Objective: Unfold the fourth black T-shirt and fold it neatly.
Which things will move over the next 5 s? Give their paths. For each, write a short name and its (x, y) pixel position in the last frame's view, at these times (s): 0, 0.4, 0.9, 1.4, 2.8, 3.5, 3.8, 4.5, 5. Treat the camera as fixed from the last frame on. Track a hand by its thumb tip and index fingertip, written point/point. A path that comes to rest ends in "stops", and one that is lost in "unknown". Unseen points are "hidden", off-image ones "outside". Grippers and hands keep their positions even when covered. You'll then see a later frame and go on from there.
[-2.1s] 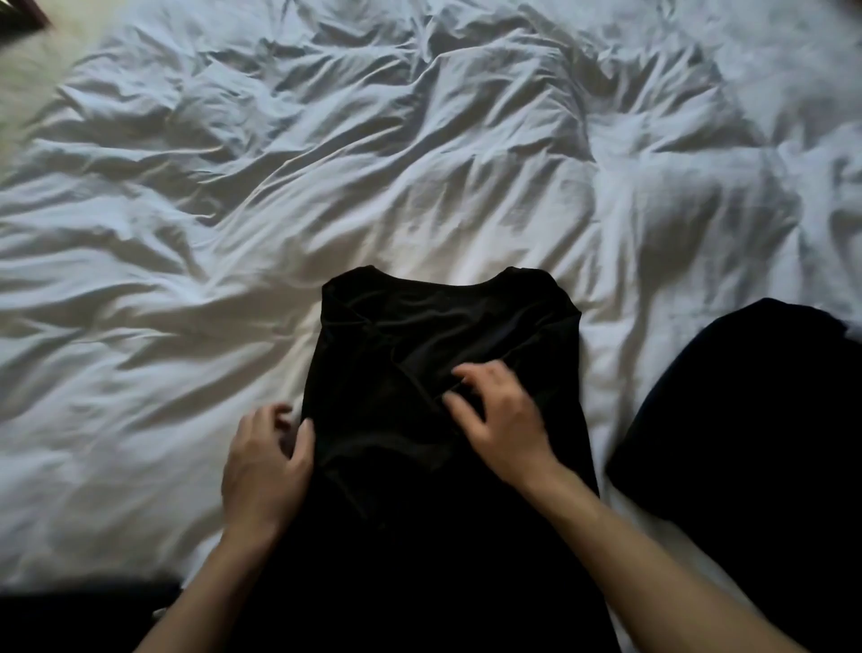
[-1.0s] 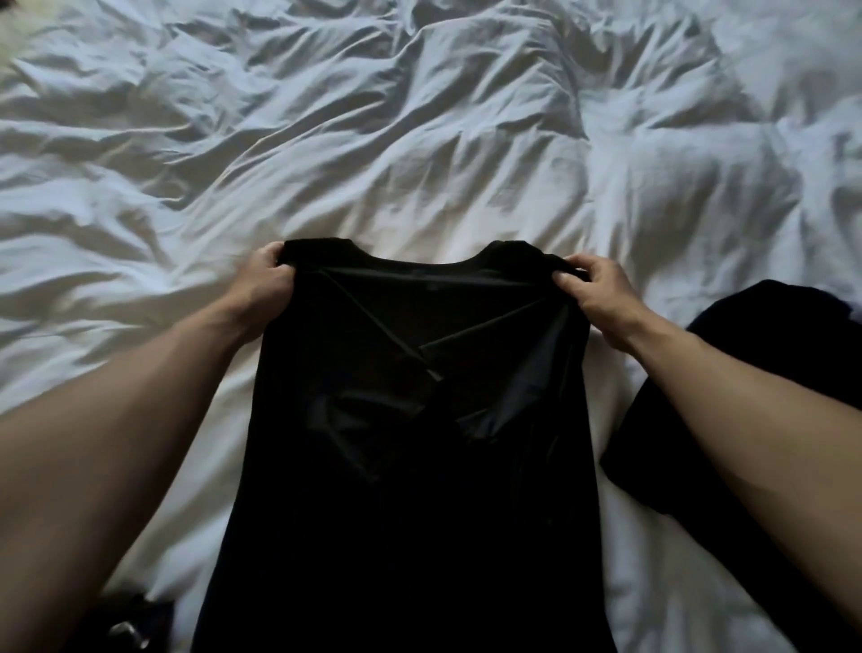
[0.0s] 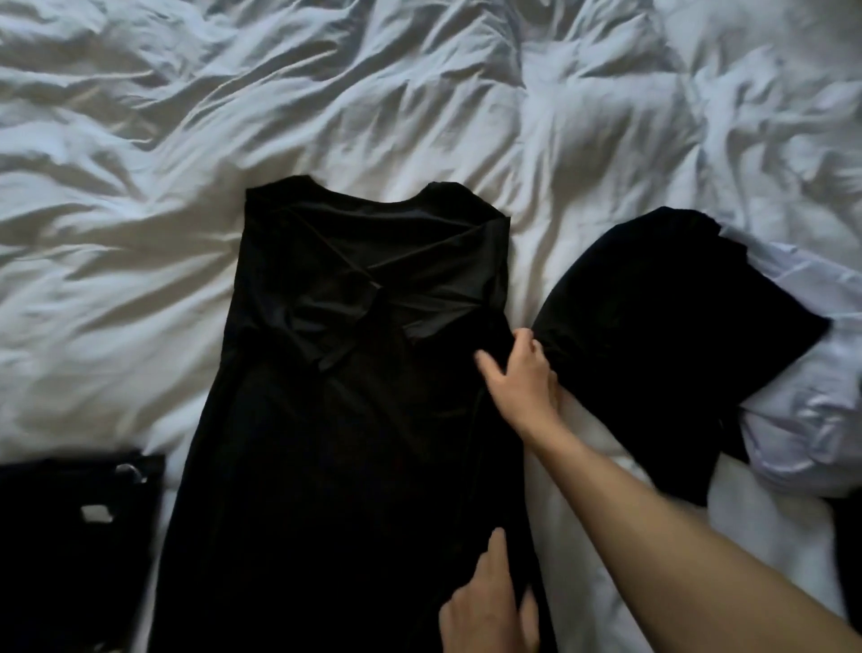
black T-shirt with white print: (361, 424) (367, 437) (376, 448) (373, 449) (381, 391) (369, 431) (365, 544) (362, 595) (375, 569)
left hand: (570, 649)/(527, 559) (561, 625)/(542, 531) (543, 616)/(546, 581) (351, 577)/(315, 522) (279, 221)/(236, 194) (239, 233)/(251, 209) (195, 509)/(215, 477) outside (212, 602)/(200, 606)
right hand: (483, 354)/(508, 346) (500, 423)/(517, 418) (528, 519)/(553, 524) (484, 557)/(514, 501) (451, 229)/(497, 188) (473, 220)/(478, 215) (507, 423)/(506, 404) (517, 642)/(536, 589) (509, 526)/(514, 514)

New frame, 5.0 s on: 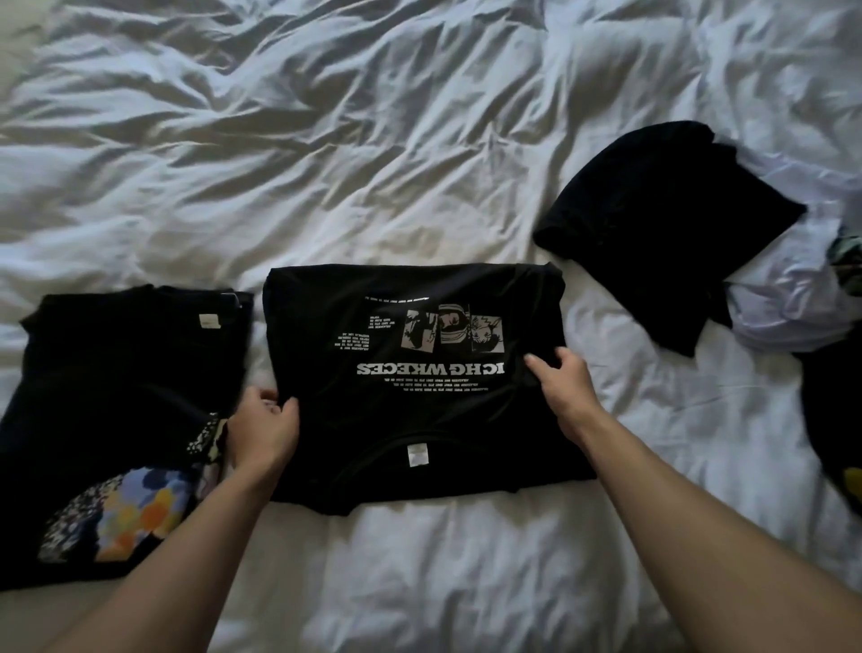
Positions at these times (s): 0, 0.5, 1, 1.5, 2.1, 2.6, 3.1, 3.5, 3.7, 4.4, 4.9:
left hand: (291, 399)/(281, 402) (298, 348)/(260, 350) (514, 271)/(511, 260) (503, 256)/(501, 261) (526, 315)/(509, 282) (516, 316)/(504, 282) (405, 398)/(389, 362) (315, 453)/(282, 424) (293, 465)/(270, 437) (409, 296)/(409, 269) (445, 289)/(439, 284)
right hand: (525, 354)/(530, 353) (547, 322)/(549, 335) (551, 276)/(557, 273) (551, 270)/(562, 268) (535, 332)/(533, 341) (538, 382)/(540, 392) (533, 401)/(570, 391) (530, 424)/(564, 407) (520, 437)/(567, 420) (471, 413)/(473, 429) (428, 441)/(419, 474)

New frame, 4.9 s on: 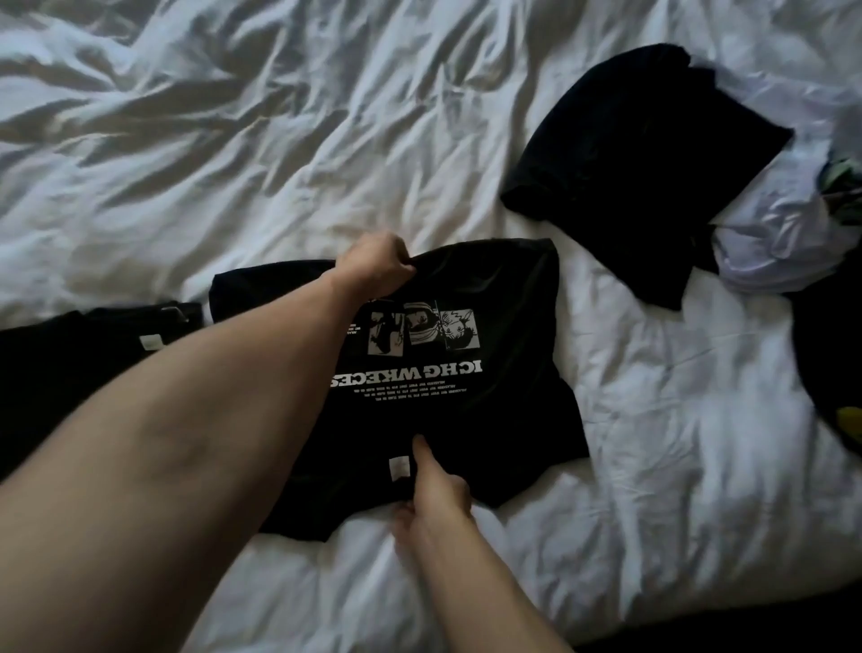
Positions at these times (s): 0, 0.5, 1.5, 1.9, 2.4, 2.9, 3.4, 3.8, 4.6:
black T-shirt with white print: (401, 380) (396, 380) (408, 441) (430, 576) (404, 397) (396, 374) (388, 377) (366, 384) (435, 410)
left hand: (411, 270)/(405, 264) (398, 249)/(396, 252) (216, 362)/(241, 328) (104, 508)/(111, 500) (279, 296)/(285, 302) (266, 314)/(257, 314) (294, 382)/(298, 379) (314, 434)/(309, 430) (517, 460)/(511, 515)
right hand: (411, 436)/(408, 469) (418, 444)/(422, 446) (510, 469)/(508, 455) (616, 551)/(683, 486) (460, 273)/(472, 284) (404, 234)/(429, 239) (440, 316)/(455, 311) (415, 286)/(461, 270) (504, 324)/(537, 303)

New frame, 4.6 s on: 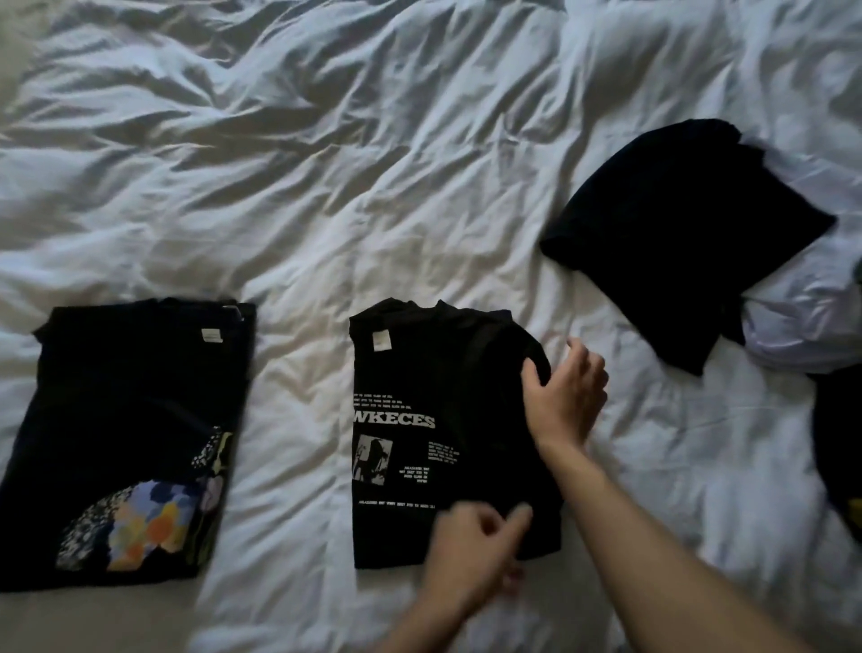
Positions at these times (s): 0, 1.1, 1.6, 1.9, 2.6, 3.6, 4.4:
black T-shirt with white print: (451, 434) (449, 446) (442, 449) (443, 447) (438, 447) (435, 453) (442, 445)
left hand: (522, 495)/(510, 546) (454, 328)/(463, 328) (419, 380)/(416, 376) (437, 334)/(440, 326) (449, 370)/(450, 346) (436, 358)/(431, 363) (451, 326)/(454, 322)
right hand: (527, 364)/(562, 348) (490, 415)/(494, 405) (487, 422)/(486, 419) (497, 414)/(502, 429) (456, 413)/(465, 388) (478, 369)/(476, 375) (441, 388)/(455, 376)

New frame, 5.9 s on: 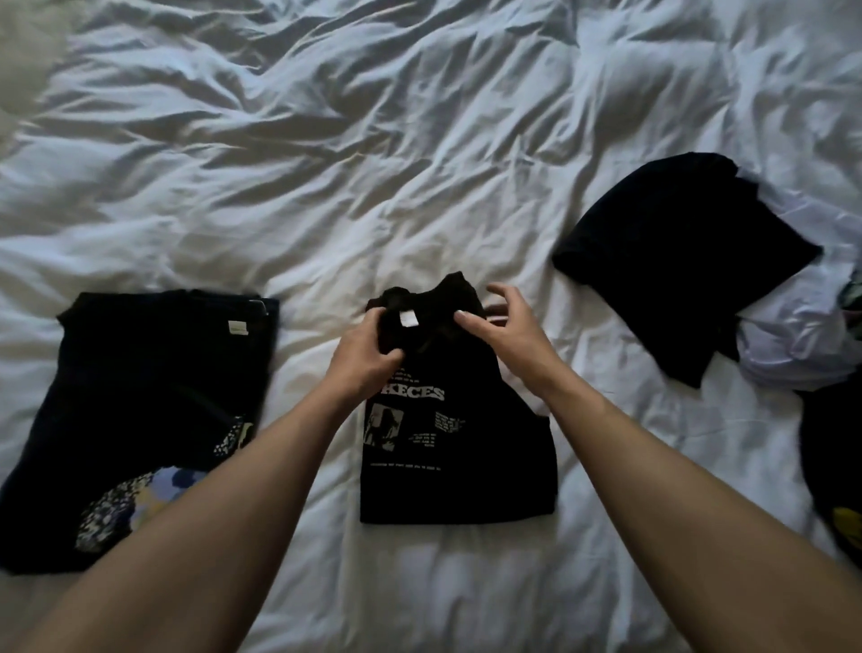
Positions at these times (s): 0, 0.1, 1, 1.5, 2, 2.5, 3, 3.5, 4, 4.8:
black T-shirt with white print: (451, 417) (452, 417) (455, 428) (446, 451) (425, 482) (397, 386) (433, 418) (404, 498) (455, 418) hidden
left hand: (403, 351)/(395, 312) (387, 343)/(386, 316) (414, 389)/(410, 365) (382, 387)/(394, 382) (348, 385)/(343, 375) (375, 205)/(348, 159) (339, 104)/(358, 23) (390, 66)/outside (506, 177)/outside unknown
right hand: (456, 315)/(476, 292) (462, 363)/(480, 347) (425, 360)/(418, 347) (442, 415)/(435, 403) (447, 463)/(444, 446) (447, 485)/(411, 385) (519, 407)/(493, 407) (385, 472)/(370, 362) (542, 135)/(627, 90) unknown

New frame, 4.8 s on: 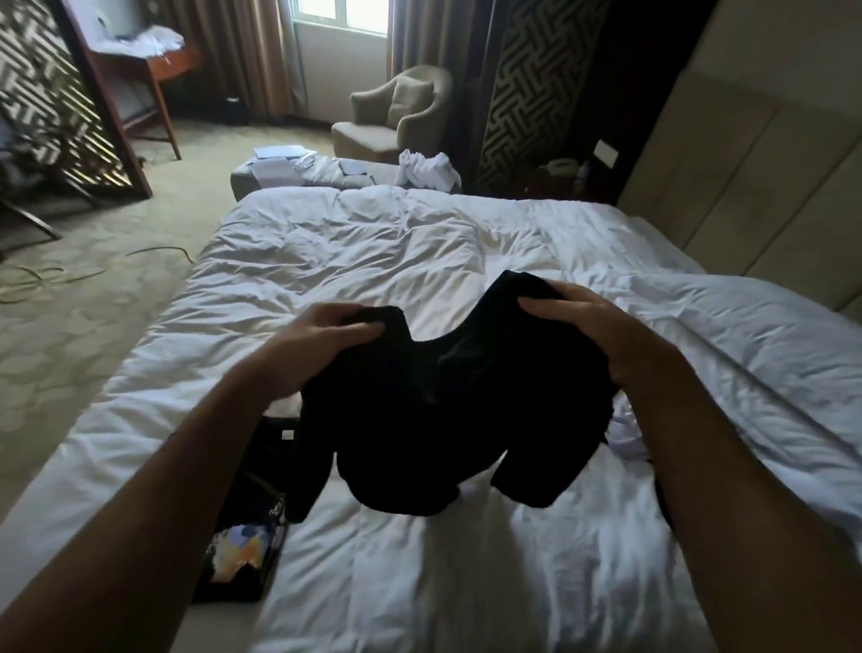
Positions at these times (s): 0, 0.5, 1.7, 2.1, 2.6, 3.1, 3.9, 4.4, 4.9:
black T-shirt with white print: (451, 411) (446, 467) (428, 485) (426, 479) (427, 475) (425, 479) (427, 491) (423, 506) (422, 527)
left hand: (387, 336)/(389, 330) (374, 319)/(383, 313) (336, 423)/(325, 422) (345, 410)/(337, 421) (418, 394)/(418, 398) (364, 415)/(365, 422) (352, 557)/(353, 562) (353, 594)/(354, 597) (340, 612)/(321, 644)
right hand: (522, 303)/(505, 297) (490, 345)/(488, 342) (524, 426)/(530, 433) (496, 397)/(496, 398) (454, 419)/(461, 405) (475, 410)/(482, 417) (482, 562)/(504, 568) (492, 578)/(494, 596) (481, 589)/(506, 613)

